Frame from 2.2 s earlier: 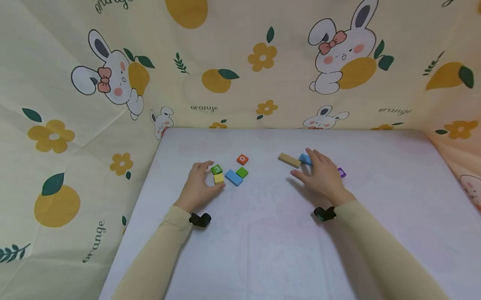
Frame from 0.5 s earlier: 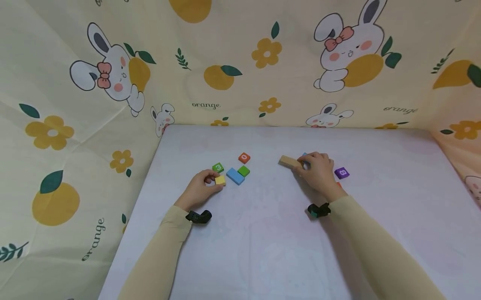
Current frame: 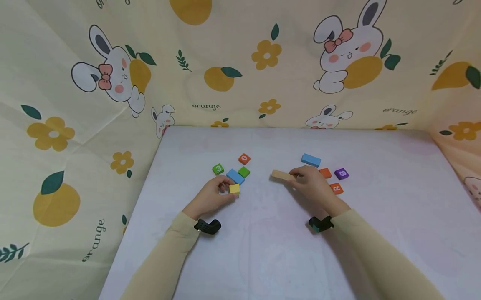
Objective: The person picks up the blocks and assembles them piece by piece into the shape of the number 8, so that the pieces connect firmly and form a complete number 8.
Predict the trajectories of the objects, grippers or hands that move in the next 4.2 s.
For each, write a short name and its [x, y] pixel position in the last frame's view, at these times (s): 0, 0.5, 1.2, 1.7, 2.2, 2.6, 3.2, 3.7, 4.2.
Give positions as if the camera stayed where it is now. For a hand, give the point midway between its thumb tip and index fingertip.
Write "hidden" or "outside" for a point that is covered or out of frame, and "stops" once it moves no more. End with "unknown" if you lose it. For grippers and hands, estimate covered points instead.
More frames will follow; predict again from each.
yellow square block: [234, 189] [247, 193] [248, 191] stops
long natural wood block: [283, 176] [275, 190] [270, 197] stops
left hand: [240, 191] [252, 194] [252, 191] [254, 191] [254, 191] [254, 191] [247, 187] [223, 170] [221, 171]
right hand: [292, 179] [284, 191] [279, 197] stops

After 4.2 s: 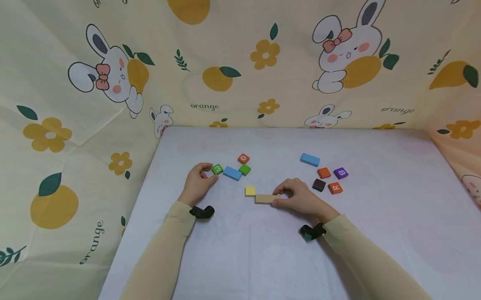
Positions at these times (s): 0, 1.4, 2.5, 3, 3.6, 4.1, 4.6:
green block with number 3: [217, 169] [216, 169] [241, 197] [249, 206] stops
left hand: [220, 171] [219, 171] [244, 198] [252, 206] stops

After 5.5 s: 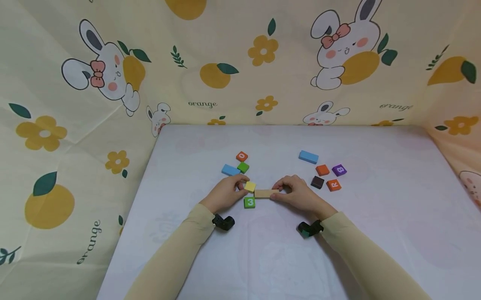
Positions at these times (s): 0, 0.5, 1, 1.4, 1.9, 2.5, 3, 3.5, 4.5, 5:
dark brown square block: [317, 182] [317, 182] [317, 182] [317, 182] [317, 182] [317, 182] [320, 180] [320, 181] [286, 179] [283, 182]
left hand: [253, 186] [254, 185] [252, 188] [252, 204] stops
right hand: [276, 193] [276, 193] [276, 192] [276, 192] [276, 192] [318, 179] [326, 182] [326, 183] [292, 181] [289, 182]

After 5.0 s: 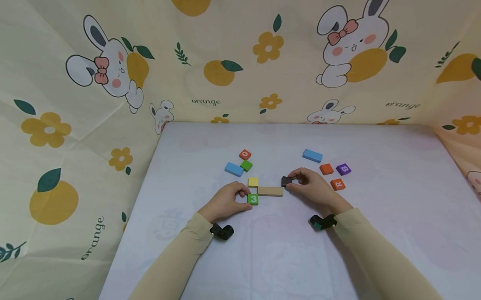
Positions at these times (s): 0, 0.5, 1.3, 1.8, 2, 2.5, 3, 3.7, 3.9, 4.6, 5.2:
orange block with letter R: [338, 184] [338, 184] [338, 184] [338, 184] [338, 184] [338, 184] [338, 184] [338, 185] [335, 186] [294, 198] [288, 200]
right hand: [292, 181] [291, 182] [291, 183] [294, 181] [310, 180] [337, 180] [339, 183] [339, 185] [336, 186] [297, 200] [291, 202]

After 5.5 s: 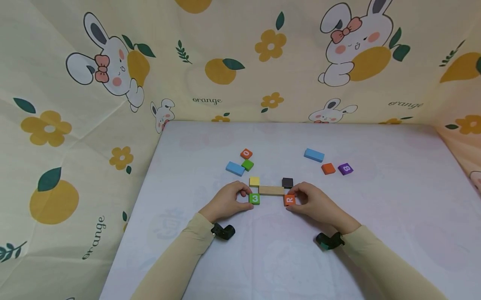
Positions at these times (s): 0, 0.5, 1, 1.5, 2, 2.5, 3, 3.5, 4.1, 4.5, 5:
plain green square block: [247, 165] [247, 165] [247, 165] [247, 165] [247, 165] [247, 164] [247, 165] [248, 169] [253, 170] stops
left hand: [256, 201] [256, 201] [257, 201] [254, 196] [250, 167] [252, 167] [250, 168] [251, 170] [256, 169] stops

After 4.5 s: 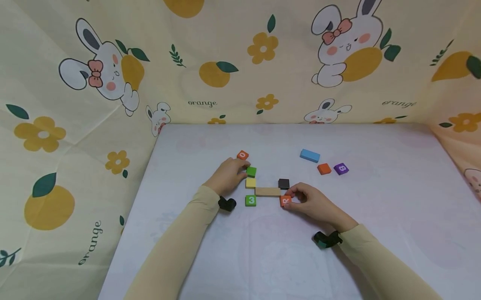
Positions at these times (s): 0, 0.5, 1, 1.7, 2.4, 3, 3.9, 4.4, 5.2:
plain orange square block: [324, 168] [324, 168] [324, 168] [324, 168] [324, 168] [323, 169] [322, 169] [315, 167] [291, 169]
right hand: [289, 201] [290, 200] [290, 200] [290, 200] [298, 192] [329, 167] [328, 171] [320, 170] [294, 171]

